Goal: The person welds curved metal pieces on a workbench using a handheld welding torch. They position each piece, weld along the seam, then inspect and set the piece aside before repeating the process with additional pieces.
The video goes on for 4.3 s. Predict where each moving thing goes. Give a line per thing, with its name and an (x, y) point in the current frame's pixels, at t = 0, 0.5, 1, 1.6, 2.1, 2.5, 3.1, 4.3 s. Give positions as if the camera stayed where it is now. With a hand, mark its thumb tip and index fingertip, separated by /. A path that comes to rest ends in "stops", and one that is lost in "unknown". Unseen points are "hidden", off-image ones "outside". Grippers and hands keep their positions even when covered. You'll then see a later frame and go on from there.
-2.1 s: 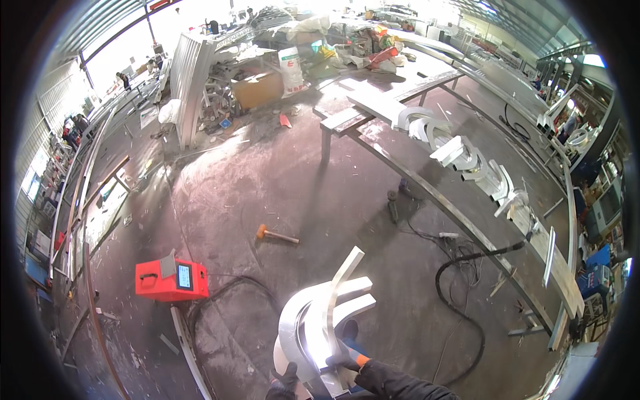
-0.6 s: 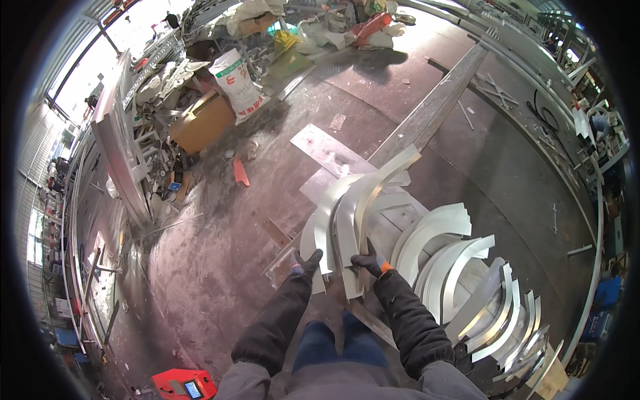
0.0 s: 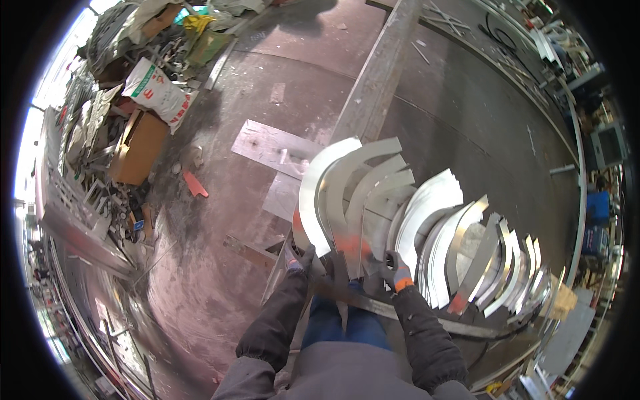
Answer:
left hand: (313, 246)/(297, 237) (302, 225)/(298, 227) (305, 282)/(297, 284) (367, 340)/(359, 338) (419, 330)/(416, 325) (430, 321)/(426, 322) (425, 365)/(419, 366) (378, 377)/(377, 375)
right hand: (379, 263)/(386, 251) (373, 370)/(375, 367) (356, 376)/(355, 371) (384, 383)/(388, 379) (409, 398)/(410, 396) (441, 388)/(440, 386) (483, 344)/(481, 345) (459, 332)/(456, 331)

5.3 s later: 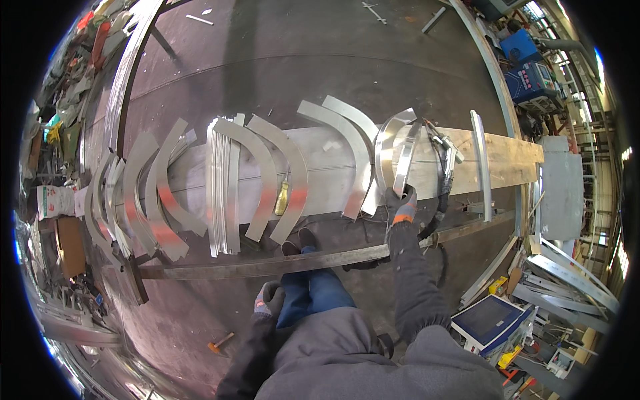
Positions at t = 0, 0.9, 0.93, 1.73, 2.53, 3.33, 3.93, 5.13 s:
curved metal channel: (405, 160) (435, 196) (431, 193) (393, 155) (436, 199) (417, 191) (401, 189) (405, 191)
shiny curved metal piece: (384, 148) (384, 148) (384, 148) (384, 148) (364, 141) (355, 145) stops
handheld welding torch: (447, 148) (447, 148) (447, 148) (447, 148) (447, 148) (447, 148) (439, 146) (507, 223)
flat curved metal strip: (355, 143) (355, 143) (355, 143) (355, 143) (333, 135) (337, 145) stops
flat curved metal strip: (371, 132) (371, 132) (371, 132) (371, 132) (350, 125) (336, 123) stops
left hand: (284, 290)/(281, 285) (396, 333)/(397, 298) (398, 326)/(399, 289) (409, 278)/(386, 241) (377, 193)/(366, 181) (403, 245)/(394, 243) (401, 242)/(404, 245) (404, 236)/(415, 243)
right hand: (392, 188)/(399, 185) (418, 232)/(397, 230) (419, 225)/(395, 221) (385, 228)/(376, 211) (420, 234)/(420, 232) (429, 180)/(421, 167) (438, 170)/(449, 164) (501, 241)/(486, 241)

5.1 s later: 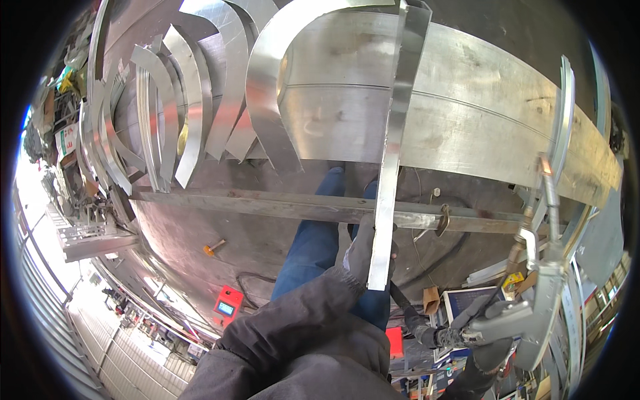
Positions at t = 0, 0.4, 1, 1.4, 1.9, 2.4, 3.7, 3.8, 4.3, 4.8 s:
curved metal channel: (393, 145) (401, 165) (399, 176) (400, 178) stops
handheld welding torch: (540, 300) (530, 291) (475, 245) (478, 232) (474, 229) (473, 230) (461, 247) (460, 247) (468, 262) (475, 210)
left hand: (373, 219)/(393, 233) (380, 258)/(392, 278) (377, 252)/(403, 288) (378, 258)/(399, 285) (377, 259)/(399, 290) (379, 257)/(398, 286) (382, 254)/(413, 277) stops
right hand: (509, 325)/(493, 302) (506, 342)/(493, 316) (452, 292)/(445, 261) (459, 284)/(430, 258) (448, 280)/(444, 254) (448, 279)/(446, 257) (435, 299)/(431, 277) (434, 299)/(428, 278) (448, 307)/(446, 278) (469, 262)/(424, 252)

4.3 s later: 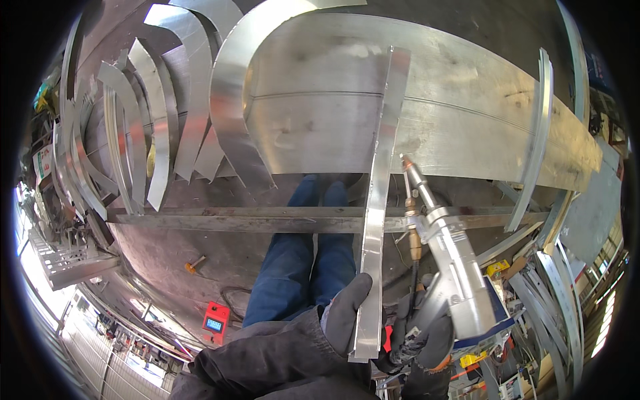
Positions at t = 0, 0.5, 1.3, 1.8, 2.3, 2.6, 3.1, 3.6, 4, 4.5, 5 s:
handheld welding torch: (455, 265) (460, 216) (453, 213) (453, 219) (448, 230) (447, 235) (445, 243) (439, 250) (448, 263) (503, 261) (455, 286)
left hand: (363, 270)/(396, 292) (366, 269)/(398, 288) (364, 275)/(393, 290) (365, 281)/(390, 292) (365, 279)/(386, 294) (362, 281)/(392, 293) (364, 279)/(395, 291) (365, 276)/(398, 286) (369, 276)/(390, 300) (364, 278)/(387, 300) (373, 288)/(387, 293)
right hand: (438, 312)/(433, 282) (458, 271)/(409, 261) (445, 269)/(408, 256) (441, 275)/(432, 251) (436, 283)/(424, 257) (433, 287)/(424, 262) (425, 297)/(426, 273) (423, 301)/(420, 281) (431, 317)/(421, 293) (473, 321)/(439, 295) (447, 334)/(414, 314)

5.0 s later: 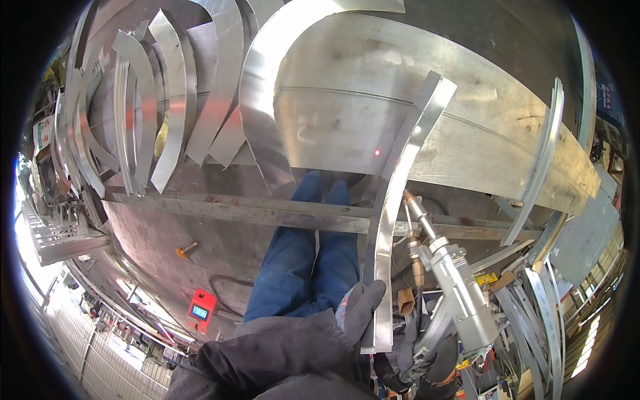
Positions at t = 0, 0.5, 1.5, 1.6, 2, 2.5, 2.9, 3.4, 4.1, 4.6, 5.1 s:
curved metal channel: (391, 200) (385, 203) (386, 209) (386, 212) (387, 213) (389, 216) stops
handheld welding torch: (458, 292) (441, 290) (436, 293) (435, 294) (491, 290) (484, 222) (483, 207) (479, 204) (474, 213) (468, 221) (462, 230)
left hand: (380, 288)/(391, 295) (380, 282)/(394, 287) (382, 283)/(400, 293) (381, 282)/(401, 293) (358, 301)/(380, 319) (375, 301)/(397, 317) (376, 302)/(403, 305) (379, 303)/(417, 286) (372, 306)/(412, 304) (369, 305)/(411, 305) (365, 306)/(408, 307)
right hand: (448, 336)/(417, 316) (435, 338)/(409, 324) (431, 337)/(413, 317) (431, 338)/(413, 316) (464, 335)/(439, 304) (474, 279)/(423, 276) (475, 266)/(423, 262) (472, 259)/(426, 254) (468, 268)/(433, 247) (458, 278)/(434, 249) (447, 285)/(430, 261)

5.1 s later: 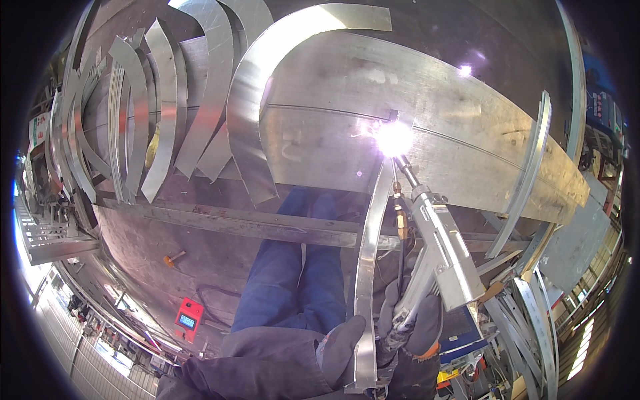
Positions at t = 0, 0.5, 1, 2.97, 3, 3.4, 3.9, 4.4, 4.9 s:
handheld welding torch: (443, 245) (438, 250) (433, 256) (471, 223) (471, 222) (464, 228) (458, 236) (453, 244) (449, 252)
left hand: (345, 318)/(389, 319) (345, 319)/(390, 320) (347, 320)/(392, 320) (362, 316)/(408, 308) (361, 316)/(407, 308) (353, 315)/(400, 318) (357, 318)/(399, 324) (355, 321)/(391, 331) (358, 321)/(391, 331)
right hand: (427, 298)/(411, 275) (421, 304)/(415, 278) (406, 311)/(415, 287) (459, 274)/(415, 264) (458, 274)/(414, 268) (456, 278)/(412, 277) (449, 290)/(423, 263) (441, 295)/(428, 269) (436, 301)/(420, 275)

